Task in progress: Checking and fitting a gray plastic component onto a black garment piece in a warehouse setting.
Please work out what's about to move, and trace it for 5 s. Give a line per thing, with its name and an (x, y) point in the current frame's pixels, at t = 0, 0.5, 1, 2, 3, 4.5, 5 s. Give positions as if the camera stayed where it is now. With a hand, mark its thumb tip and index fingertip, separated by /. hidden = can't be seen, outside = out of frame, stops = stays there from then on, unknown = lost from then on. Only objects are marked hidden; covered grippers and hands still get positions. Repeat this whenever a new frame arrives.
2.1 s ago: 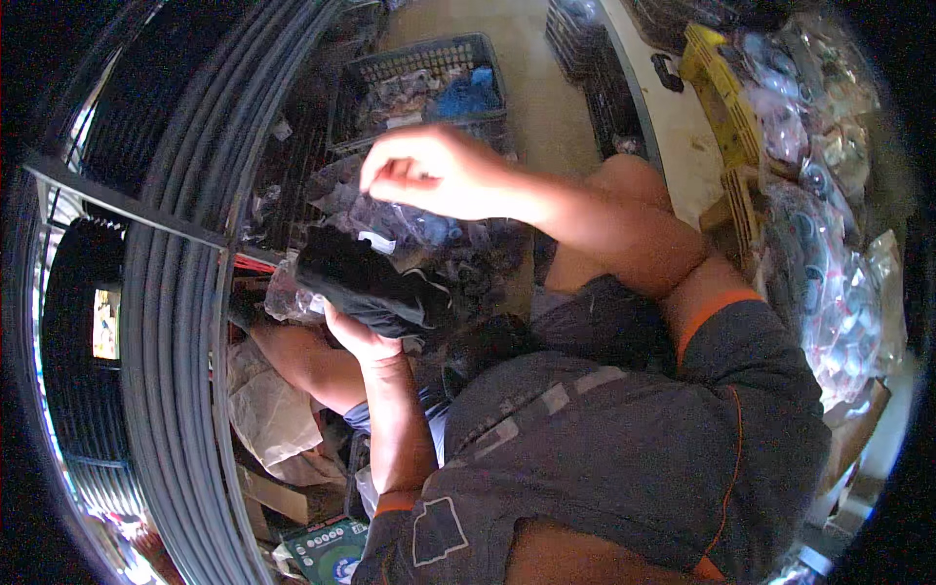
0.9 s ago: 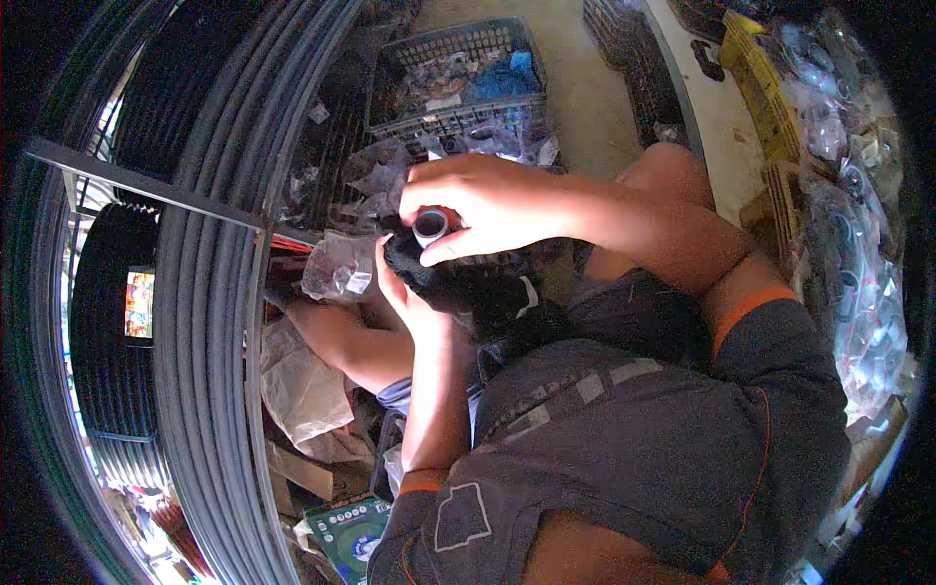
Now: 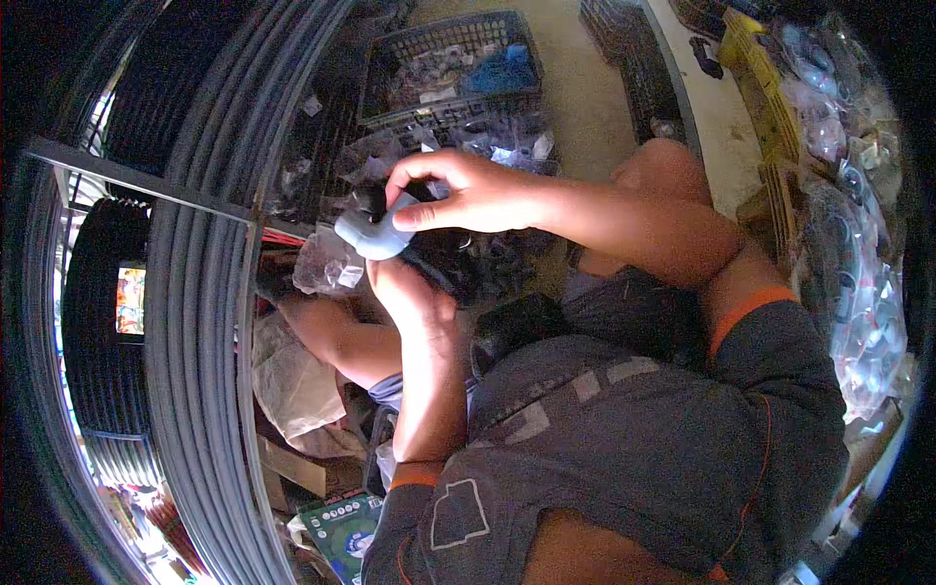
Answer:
black garment cloth: (436, 249) (466, 255) (471, 167) (488, 95) (476, 82) (432, 232) (441, 227)
gray plastic elbow fitting: (376, 235) (375, 259) (302, 265) hidden hidden hidden hidden
gray plastic elbow fitting: hidden hidden hidden hidden (439, 231) hidden (401, 232)
left hand: (379, 228)/(393, 211) (326, 251)/(352, 223) (313, 263)/(294, 255) (394, 252)/(389, 259) (438, 227)/(435, 221) (395, 247)/(375, 233) (382, 234)/(371, 232)
right hand: (402, 231)/(397, 206) (457, 225)/(433, 211) (464, 147)/(439, 128) outside (507, 117)/(501, 104) (471, 262)/(441, 253) (441, 244)/(409, 237)

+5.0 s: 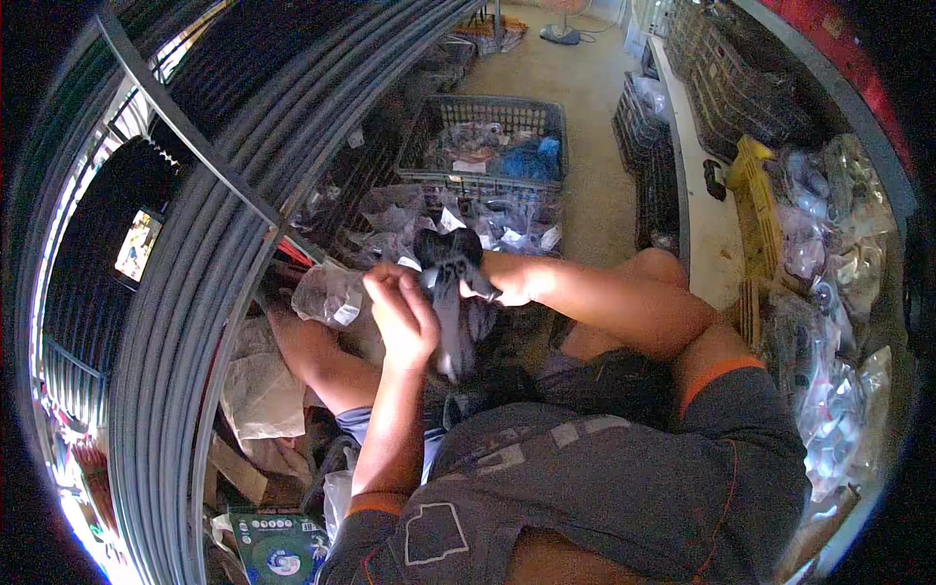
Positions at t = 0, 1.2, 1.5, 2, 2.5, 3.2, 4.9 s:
black garment cloth: (453, 285) (456, 277) (447, 257) (451, 286) (441, 272) (439, 252) (437, 273)
gray plastic elbow fitting: (421, 279) (433, 271) (428, 272) (420, 273) (413, 275) (392, 246) (403, 269)
left hand: (405, 276)/(396, 271) (423, 264)/(438, 263) (429, 264)/(463, 267) (429, 271)/(431, 293) (394, 262)/(427, 255) (386, 267)/(412, 244) (399, 277)/(392, 256)
right hand: (450, 300)/(423, 286) (448, 242)/(441, 259) (445, 282)/(448, 261) (435, 259)/(440, 281) (443, 303)/(443, 283) (445, 290)/(420, 262) (459, 305)/(467, 298)

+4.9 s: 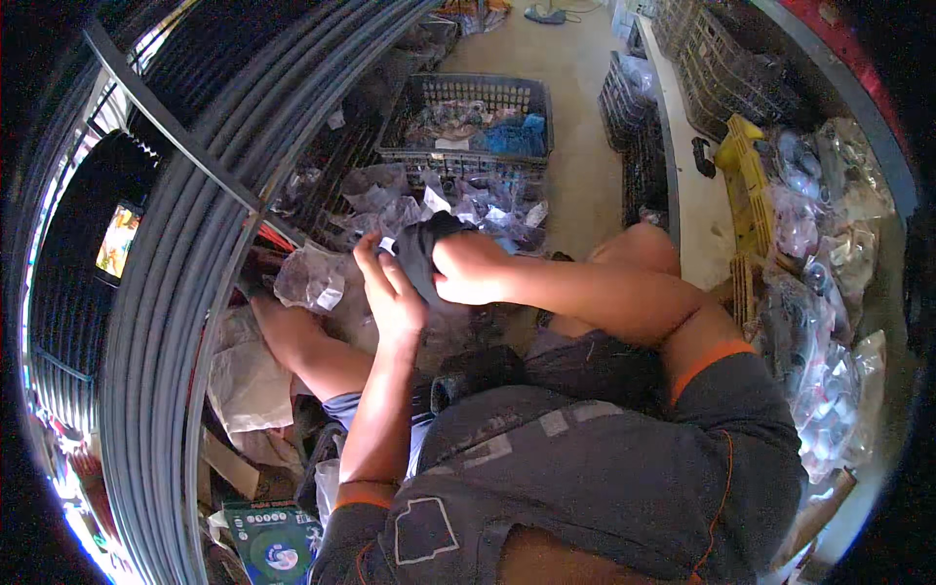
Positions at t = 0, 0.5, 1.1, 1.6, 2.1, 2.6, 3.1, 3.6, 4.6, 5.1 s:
black garment cloth: (420, 252) (451, 295) (450, 277) (451, 291) (416, 246) (443, 223) (435, 243) (436, 250) (527, 300) (497, 248)
gray plastic elbow fitting: (385, 249) (412, 252) (414, 244) (405, 241) (387, 274) (306, 269) (290, 273) hidden hidden hidden
left hand: (381, 257)/(372, 236) (421, 259)/(411, 239) (418, 255)/(413, 227) (409, 249)/(408, 228) (356, 254)/(384, 266) (313, 270)/(297, 257) (298, 268)/(286, 264) (307, 274)/(299, 264) (440, 327)/(433, 322) (438, 327)/(435, 317)
right hand: (443, 284)/(452, 277) (455, 276)/(449, 270) (443, 286)/(438, 273) (424, 289)/(428, 277) (437, 267)/(424, 246) (443, 255)/(425, 236) (442, 253)/(428, 243) (445, 272)/(433, 257) (463, 295)/(502, 280) (507, 232)/(514, 225)

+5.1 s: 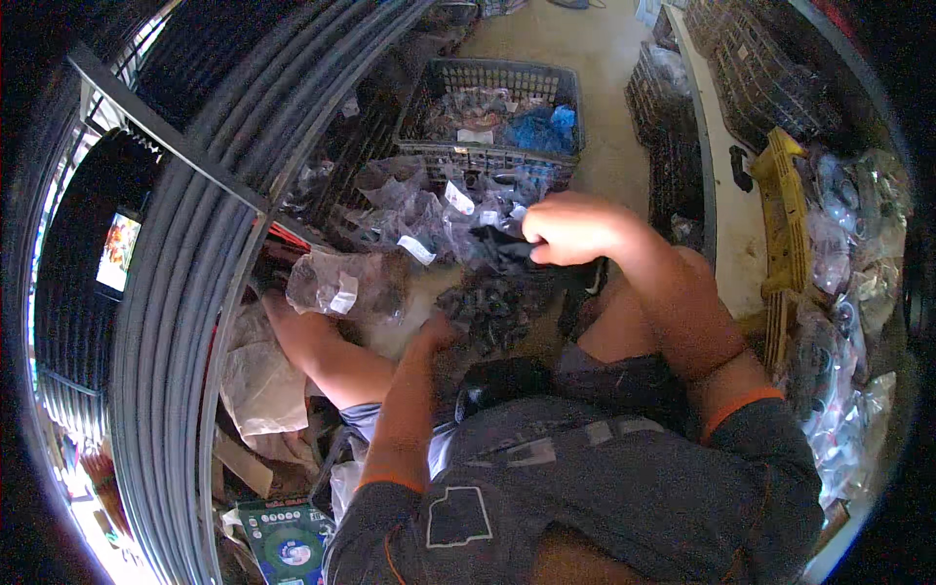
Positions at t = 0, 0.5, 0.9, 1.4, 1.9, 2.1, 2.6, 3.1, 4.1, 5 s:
black garment cloth: (529, 263) (497, 112) (550, 192) (578, 212) (463, 297) (463, 300) (475, 295) (487, 305) (482, 311) (498, 337)
gray plastic elbow fitting: hidden (375, 277) (387, 250) (411, 245) (422, 254) (426, 257) (437, 265) (430, 285) hidden (457, 254)
left hand: (457, 328)/(455, 317) (379, 287)/(378, 268) (383, 258)/(390, 238) (394, 242)/(406, 225) (440, 266)/(419, 239) (436, 263)/(420, 244) (440, 271)/(420, 258) (447, 298)/(448, 283) (430, 257)/(443, 284) (445, 246)/(440, 260)
right hand: (541, 246)/(548, 238) (579, 98)/(557, 57) (571, 152)/(604, 37) (530, 255)/(572, 229) (496, 299)/(428, 234) (483, 288)/(428, 234) (465, 274)/(432, 232) (464, 272)/(430, 213) (471, 288)/(469, 261) (465, 296)/(465, 278)

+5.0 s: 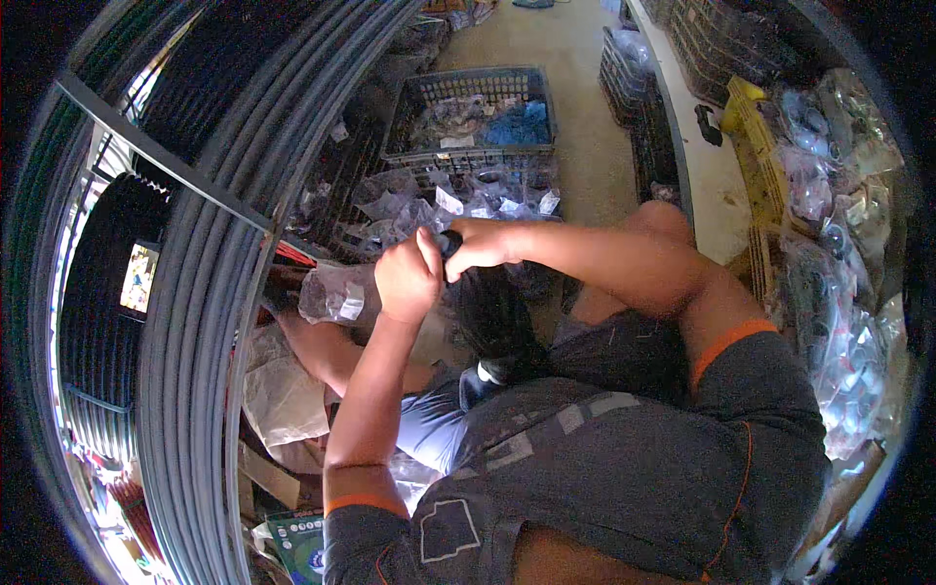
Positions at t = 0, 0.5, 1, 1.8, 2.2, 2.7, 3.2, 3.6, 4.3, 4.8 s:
black garment cloth: (490, 314) (486, 285) (483, 293) (510, 317) (486, 290) (479, 317) (465, 293) (404, 228) (457, 290) (500, 300)
gray plastic elbow fitting: (442, 243) (442, 238) (443, 234) (453, 254) (437, 243) (421, 236) (364, 241) (389, 255) hidden hidden
left hand: (428, 235)/(428, 251) (436, 230)/(443, 253) (429, 225)/(425, 238) (446, 241)/(444, 241) (422, 232)/(429, 251) (407, 237)/(409, 226) (372, 247)/(378, 228) (376, 260)/(401, 258) (428, 264)/(415, 282) (443, 273)/(438, 266)
right hand: (453, 279)/(454, 265) (469, 249)/(460, 229) (449, 268)/(446, 263) (468, 304)/(455, 298) (449, 261)/(452, 238) (431, 284)/(422, 263) (440, 274)/(421, 243) (425, 275)/(398, 224) (452, 310)/(438, 292) (472, 322)/(455, 301)

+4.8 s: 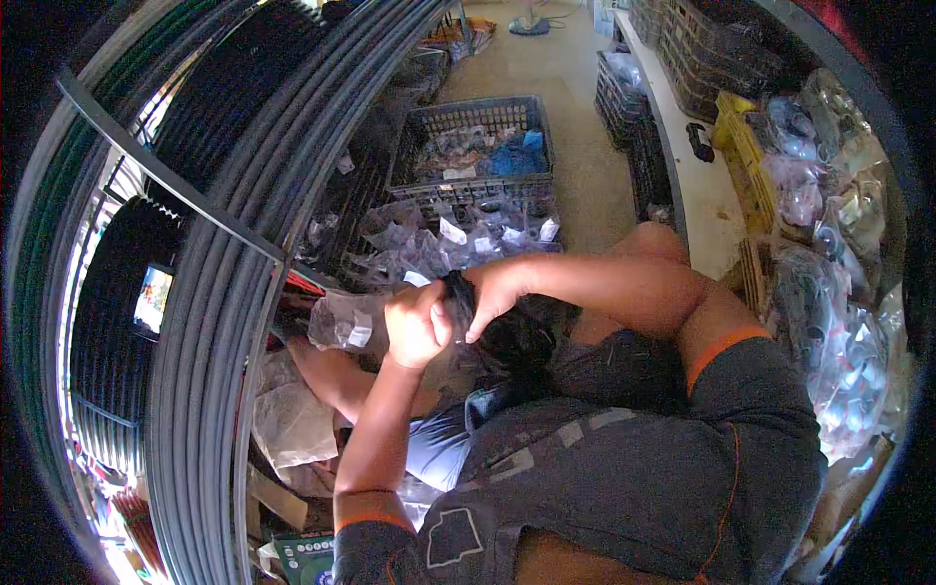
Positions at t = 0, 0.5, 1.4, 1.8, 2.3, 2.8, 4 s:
black garment cloth: (502, 325) (415, 308) (490, 348) (474, 338) (481, 345) (438, 304) (469, 233)
left hand: (445, 300)/(442, 293) (382, 289)/(404, 274) (427, 304)/(442, 300) (424, 316)/(443, 307) (427, 305)/(433, 299) (393, 290)/(423, 290) (337, 315)/(333, 321)
right hand: (475, 346)/(458, 327) (449, 337)/(417, 302) (443, 332)/(434, 296) (464, 339)/(457, 306) (453, 345)/(460, 338) (445, 313)/(445, 285) (469, 167)/(452, 173)

